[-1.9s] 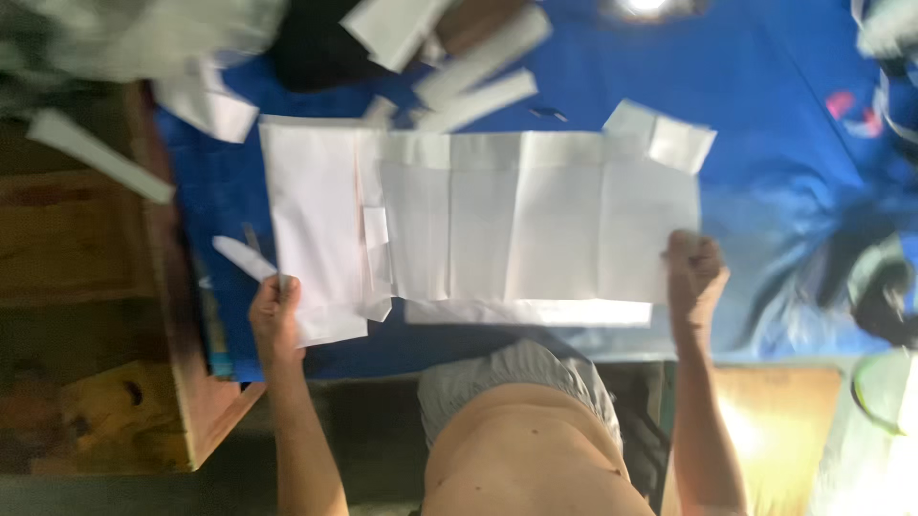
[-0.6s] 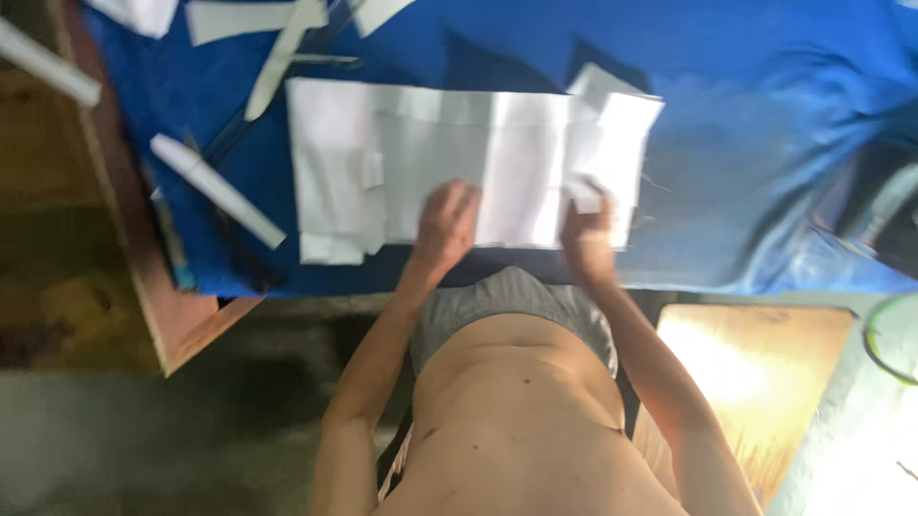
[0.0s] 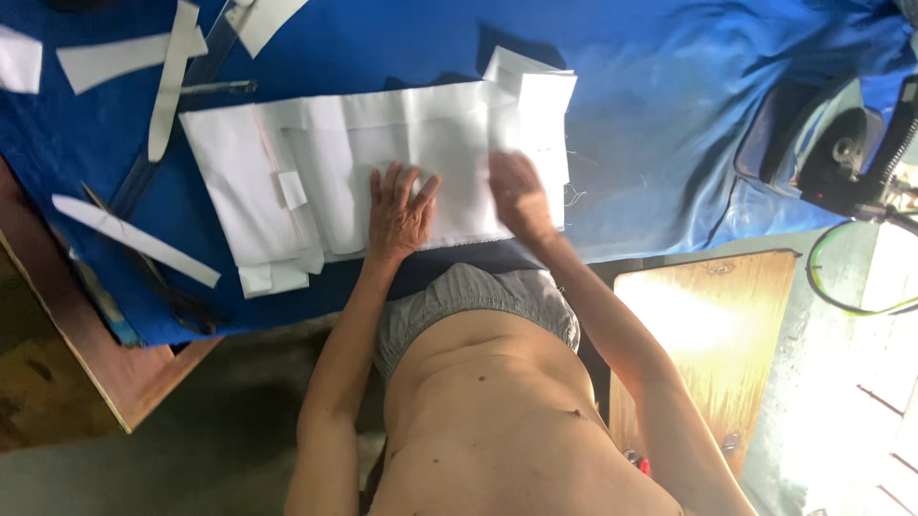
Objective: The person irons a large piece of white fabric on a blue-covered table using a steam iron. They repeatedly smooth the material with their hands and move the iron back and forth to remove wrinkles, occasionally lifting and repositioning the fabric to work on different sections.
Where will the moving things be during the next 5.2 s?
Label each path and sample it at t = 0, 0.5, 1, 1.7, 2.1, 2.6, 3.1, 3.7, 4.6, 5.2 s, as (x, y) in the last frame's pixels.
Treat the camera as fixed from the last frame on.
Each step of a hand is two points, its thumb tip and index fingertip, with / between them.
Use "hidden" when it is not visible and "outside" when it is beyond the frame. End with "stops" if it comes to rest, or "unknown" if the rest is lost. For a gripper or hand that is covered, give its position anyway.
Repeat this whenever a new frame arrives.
large white fabric piece: (394, 161) (377, 162) (381, 154) (381, 154) (381, 154) (381, 154) (341, 148) (334, 149) (353, 164) (328, 166)
steam iron: (849, 155) (849, 155) (660, 170) (485, 184) (421, 183) (324, 214) (275, 230) (279, 225) (370, 241) (377, 218)
left hand: (432, 199)/(438, 176) (423, 203)/(426, 181) (421, 196)/(429, 177) (429, 197)/(435, 175) (354, 212)/(349, 185) (306, 215)/(255, 204) (181, 230)/(187, 240) (165, 163)/(164, 171) (248, 291)/(243, 273) (188, 288)/(187, 301)
right hand: (489, 174)/(489, 156) (861, 103)/(887, 142) (672, 56)/(700, 35) (483, 208)/(508, 185) (440, 196)/(466, 175) (366, 218)/(383, 195) (317, 232)/(352, 209) (315, 236)/(345, 209) (360, 222)/(394, 205) (297, 248)/(311, 220)

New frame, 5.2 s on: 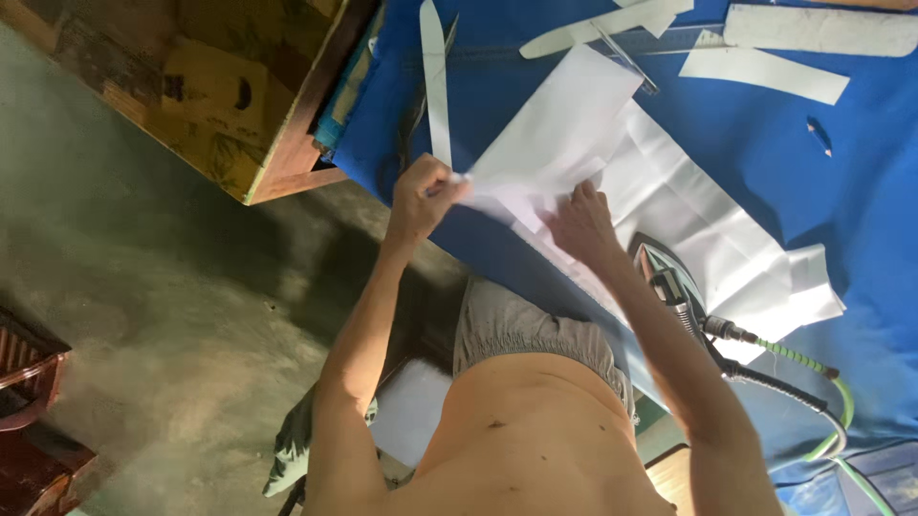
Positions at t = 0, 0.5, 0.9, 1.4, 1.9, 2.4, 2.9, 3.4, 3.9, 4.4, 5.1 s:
large white fabric piece: (638, 201) (626, 184) (657, 201) (630, 159) (597, 152) (602, 150) (623, 163) stops
steam iron: (674, 298) (674, 298) (674, 298) (674, 298) (674, 298) (674, 298) (714, 312) (676, 282) (593, 195) (605, 240) (656, 286)
left hand: (470, 183)/(450, 187) (420, 71)/(425, 79) (622, 46)/outside (514, 58)/(487, 44) (536, 25)/outside (568, 187)/(595, 143) (574, 205)/(600, 150) (553, 192)/(578, 147) (483, 142)/(494, 121) (500, 155)/(506, 137) (520, 175)/(507, 135)
right hand: (535, 220)/(558, 209) (529, 195)/(565, 138) (552, 163)/(564, 148) (605, 63)/(675, 3) (599, 101)/(608, 80) (584, 112)/(606, 47) (625, 300)/(682, 288) (609, 287)/(646, 286) (535, 194)/(573, 206) (546, 241)/(577, 252) (604, 297)/(634, 297)

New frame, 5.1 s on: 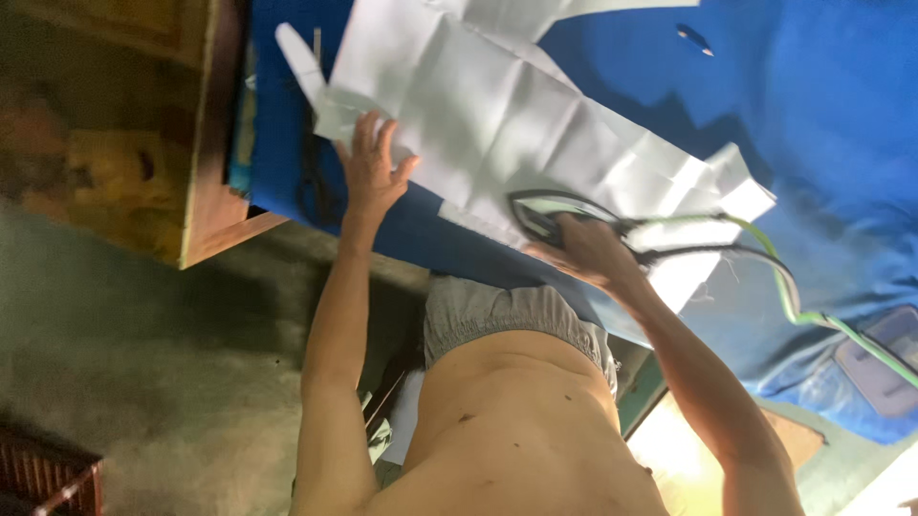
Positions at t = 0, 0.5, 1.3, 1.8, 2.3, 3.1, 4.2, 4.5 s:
steam iron: (567, 222) (530, 201) (708, 253) (714, 255) (714, 256) (708, 254) (700, 252) (678, 258)
right hand: (526, 249)/(561, 240) (469, 225)/(504, 221) (690, 228)/(699, 249) (701, 228)/(703, 253) (700, 229)/(703, 254) (701, 226)/(702, 250) (679, 247)/(719, 249) (631, 265)/(670, 263)

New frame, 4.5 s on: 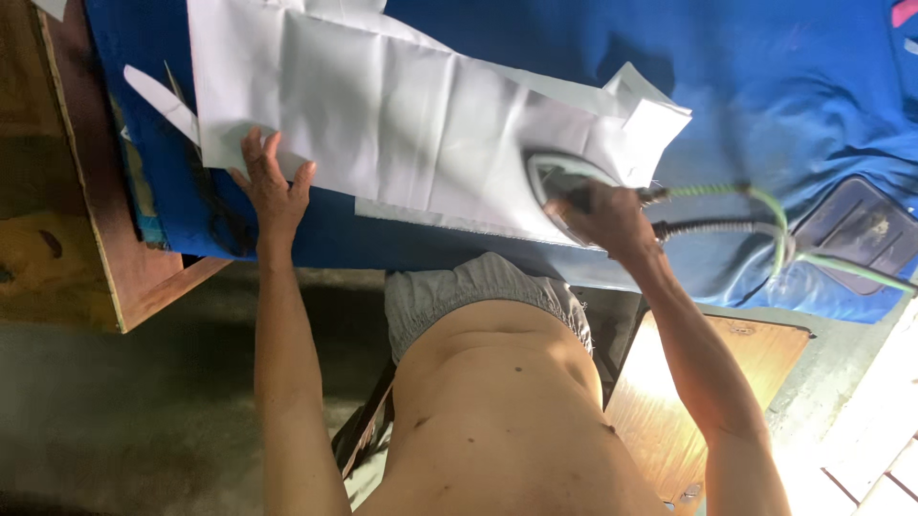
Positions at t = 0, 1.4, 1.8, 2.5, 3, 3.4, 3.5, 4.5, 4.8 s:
steam iron: (577, 193) (393, 172) (283, 132) (360, 170) (406, 173) (407, 172) (401, 175) (411, 173) (427, 162)
white pointed pattern strip: (169, 109) (169, 109) (169, 109) (169, 109) (169, 109) (169, 109) (182, 127) outside outside
dark tailor's scissors: (209, 193) (209, 193) (209, 193) (209, 193) (209, 193) (209, 193) (209, 193) (166, 141) outside
left hand: (314, 161)/(277, 132) (262, 154)/(259, 149) (212, 155)/(213, 148) (206, 192)/(203, 184) (188, 182)/(167, 171) (211, 141)/(189, 158) (222, 154)/(206, 167) (173, 157)/(165, 158) outside
right hand: (540, 212)/(580, 200) (355, 211)/(401, 191) (230, 162)/(297, 151) (312, 174)/(367, 174) (365, 171)/(425, 181) (367, 175)/(426, 186) (359, 173)/(419, 188) (368, 179)/(422, 189) (404, 196)/(437, 170)

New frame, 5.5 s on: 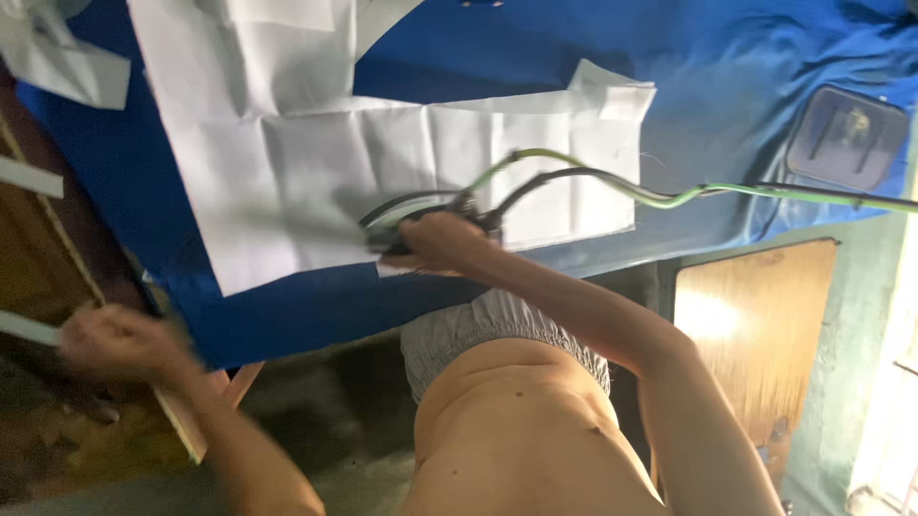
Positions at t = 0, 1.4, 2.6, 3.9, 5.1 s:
steam iron: (426, 226) (505, 217) (464, 221) (565, 211) (579, 190)
left hand: (97, 315)/(90, 307) (354, 210)/(345, 191) (349, 250)/(338, 232) (429, 198)/(416, 174) (383, 245)/(370, 224)
right hand: (385, 261)/(419, 252) (466, 261)/(491, 245) (435, 270)/(468, 245) (534, 265)/(558, 238) (554, 216)/(588, 196)

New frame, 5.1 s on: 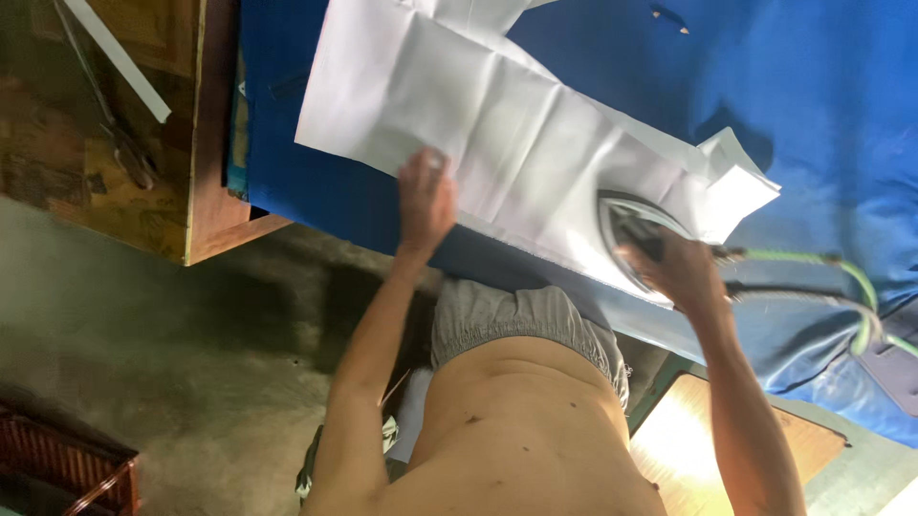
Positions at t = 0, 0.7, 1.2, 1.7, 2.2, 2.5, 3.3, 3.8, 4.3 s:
large white fabric piece: (495, 122) (495, 122) (495, 122) (489, 126) (480, 111) (487, 110) (484, 117) stops
steam iron: (648, 241) (446, 170) (590, 230) (652, 245) (501, 198) (557, 216) (547, 215) (540, 212) (780, 328)
left hand: (449, 183)/(450, 158) (323, 170)/(316, 158) (328, 164)/(317, 158) (328, 150)/(324, 147) (323, 135)/(323, 136) (334, 134)/(336, 141) (334, 136)/(337, 143) (335, 137)/(336, 146) (334, 134)/(334, 135)
right hand: (612, 249)/(652, 251) (396, 195)/(444, 199) (542, 259)/(574, 252) (616, 260)/(650, 263) (441, 228)/(487, 228) (505, 248)/(547, 246) (496, 243)/(539, 241) (488, 234)/(529, 237) (783, 302)/(763, 310)

